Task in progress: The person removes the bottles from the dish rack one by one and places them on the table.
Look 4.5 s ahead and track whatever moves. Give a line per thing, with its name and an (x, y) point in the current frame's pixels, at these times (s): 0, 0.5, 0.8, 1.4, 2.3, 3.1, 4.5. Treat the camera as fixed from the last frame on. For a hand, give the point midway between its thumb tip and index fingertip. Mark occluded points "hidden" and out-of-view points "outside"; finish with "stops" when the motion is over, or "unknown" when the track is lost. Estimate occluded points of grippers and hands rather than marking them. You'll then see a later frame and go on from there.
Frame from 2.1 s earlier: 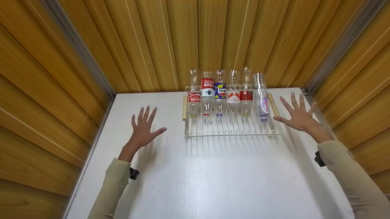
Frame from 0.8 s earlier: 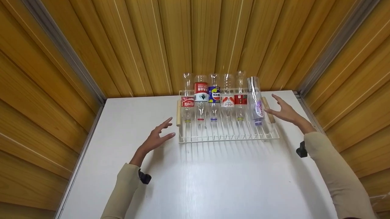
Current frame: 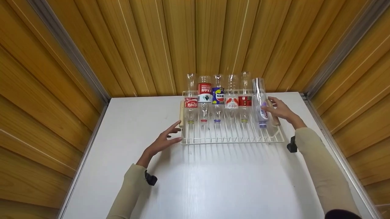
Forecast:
clear bottle with purple label: (260, 103) (260, 103) (260, 102) (261, 99) (249, 99) (225, 115) (217, 125)
left hand: (184, 131) (185, 131) (185, 131) (185, 130) (185, 130) (185, 128) (212, 129)
right hand: (269, 104) (265, 103) (265, 104) (265, 100) (254, 100) (238, 118) (225, 128)

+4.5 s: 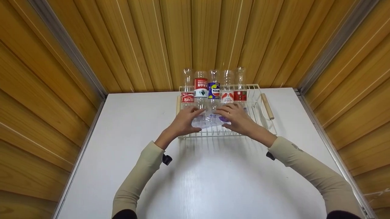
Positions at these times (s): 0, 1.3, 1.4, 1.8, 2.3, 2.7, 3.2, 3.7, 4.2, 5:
clear bottle with purple label: (213, 118) (189, 109) (187, 107) (176, 102) (165, 105) (164, 108) (167, 108) (166, 109) (167, 104) (166, 103)
left hand: (208, 122) (183, 120) (180, 118) (170, 116) (169, 119) (169, 118) (171, 119) (170, 122) (171, 116) (168, 116)
right hand: (220, 121) (265, 106) (266, 107) (271, 107) stops

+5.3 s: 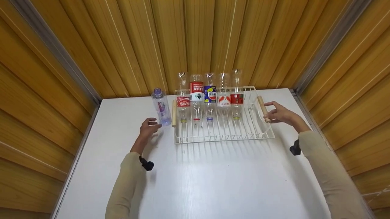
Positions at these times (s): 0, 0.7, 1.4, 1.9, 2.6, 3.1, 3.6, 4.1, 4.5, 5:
clear bottle with dark red label and yellow neck ring: (237, 96) (237, 96) (237, 96) (237, 96) (236, 96) (238, 95) (242, 92) (233, 92) (223, 108) (219, 116)
left hand: (162, 124) (180, 130) stops
right hand: (268, 113) (268, 113) (267, 107) (247, 101) (240, 101) (243, 102) (246, 99) (241, 100) (234, 111) (231, 116)

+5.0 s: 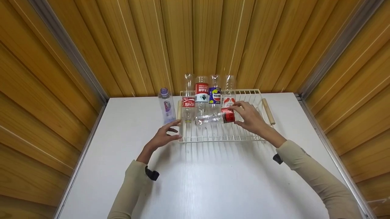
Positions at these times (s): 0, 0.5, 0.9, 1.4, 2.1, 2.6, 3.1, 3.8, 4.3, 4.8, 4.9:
clear bottle with dark red label and yellow neck ring: (222, 117) (220, 120) (216, 121) (215, 119) (203, 114) (175, 97) (145, 101) (147, 108) (152, 114) (154, 110) (154, 110)
left hand: (184, 130) (189, 125) (200, 128) (202, 126) (190, 122) (170, 117) (157, 117) (157, 122) stops
right hand: (234, 117) (232, 120) (229, 122) (229, 120) (242, 110) (266, 106) (273, 113) (272, 118) stops

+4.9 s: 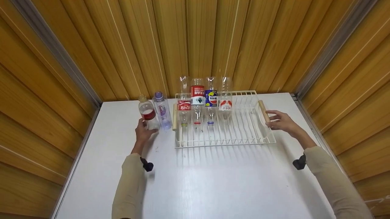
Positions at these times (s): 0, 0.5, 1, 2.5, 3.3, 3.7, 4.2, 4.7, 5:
clear bottle with white and red-orange label: (225, 102) (225, 102) (225, 102) (225, 102) (225, 102) (230, 100) (238, 100) (222, 107) (216, 114)
left hand: (154, 126) (150, 133) (172, 134) (180, 136) stops
right hand: (269, 120) (269, 120) (270, 120) (246, 105) (231, 108) (235, 107) (241, 106) (231, 112) (228, 117)

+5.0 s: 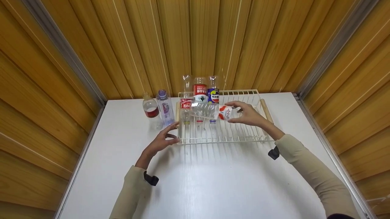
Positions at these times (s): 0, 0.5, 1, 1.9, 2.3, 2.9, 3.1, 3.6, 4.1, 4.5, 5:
clear bottle with white and red-orange label: (218, 112) (218, 118) (213, 125) (211, 129) (197, 122) (165, 112) (155, 110) (137, 114) (136, 116) (134, 120) (138, 117)
left hand: (183, 133) (180, 128) (198, 126) (201, 132) (186, 130) (161, 126) (154, 126) (146, 128) (142, 129) (140, 130) (144, 127)
right hand: (230, 115) (230, 120) (225, 125) (226, 128) (244, 115) (268, 112) (269, 115) stops

